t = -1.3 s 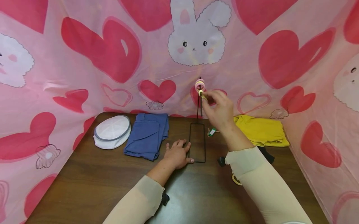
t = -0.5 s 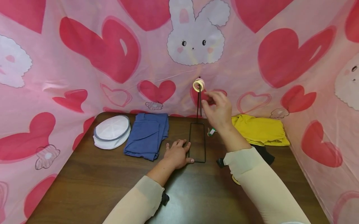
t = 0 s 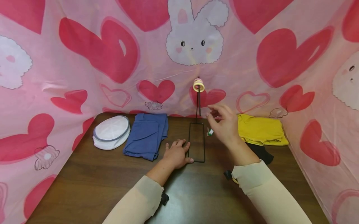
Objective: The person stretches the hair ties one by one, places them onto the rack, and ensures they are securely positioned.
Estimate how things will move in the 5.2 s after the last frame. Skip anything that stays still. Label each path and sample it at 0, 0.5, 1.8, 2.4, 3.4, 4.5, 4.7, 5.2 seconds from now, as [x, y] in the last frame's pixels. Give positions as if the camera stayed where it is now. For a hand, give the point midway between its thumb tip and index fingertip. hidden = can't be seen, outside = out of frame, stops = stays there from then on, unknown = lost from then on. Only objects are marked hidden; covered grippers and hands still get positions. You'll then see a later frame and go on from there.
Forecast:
yellow hair tie: [236, 179] [236, 179] [236, 179] [237, 175] [220, 155] [209, 129] [207, 125] [204, 116]
right hand: [208, 110] [213, 127] [233, 175] [235, 177] [219, 157] [211, 131] [209, 126] [206, 117]

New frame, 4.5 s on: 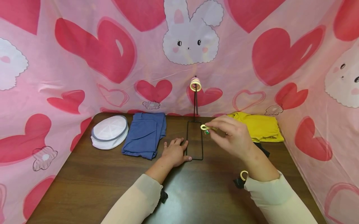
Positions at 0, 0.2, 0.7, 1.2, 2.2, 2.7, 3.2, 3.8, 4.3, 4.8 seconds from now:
yellow hair tie: [205, 128] [203, 123] [200, 115] [199, 110] [198, 94] [197, 89] stops
right hand: [208, 129] [206, 124] [203, 116] [201, 111] [199, 94] [198, 88] [204, 99] [213, 120] [221, 132] [226, 144]

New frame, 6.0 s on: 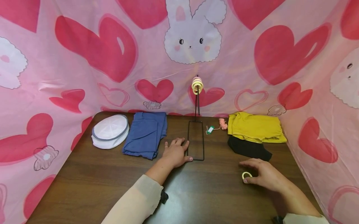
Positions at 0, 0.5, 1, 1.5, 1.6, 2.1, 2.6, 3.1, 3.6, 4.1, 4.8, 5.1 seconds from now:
yellow hair tie: [247, 177] [247, 176] [239, 171] [229, 165] [227, 164] [217, 157] [207, 145] [203, 131] [202, 121] [203, 115] [201, 114] [203, 111]
right hand: [243, 174] [246, 179] [239, 174] [229, 167] [227, 166] [217, 158] [207, 146] [203, 133] [203, 122] [205, 115] [203, 113] [204, 111]

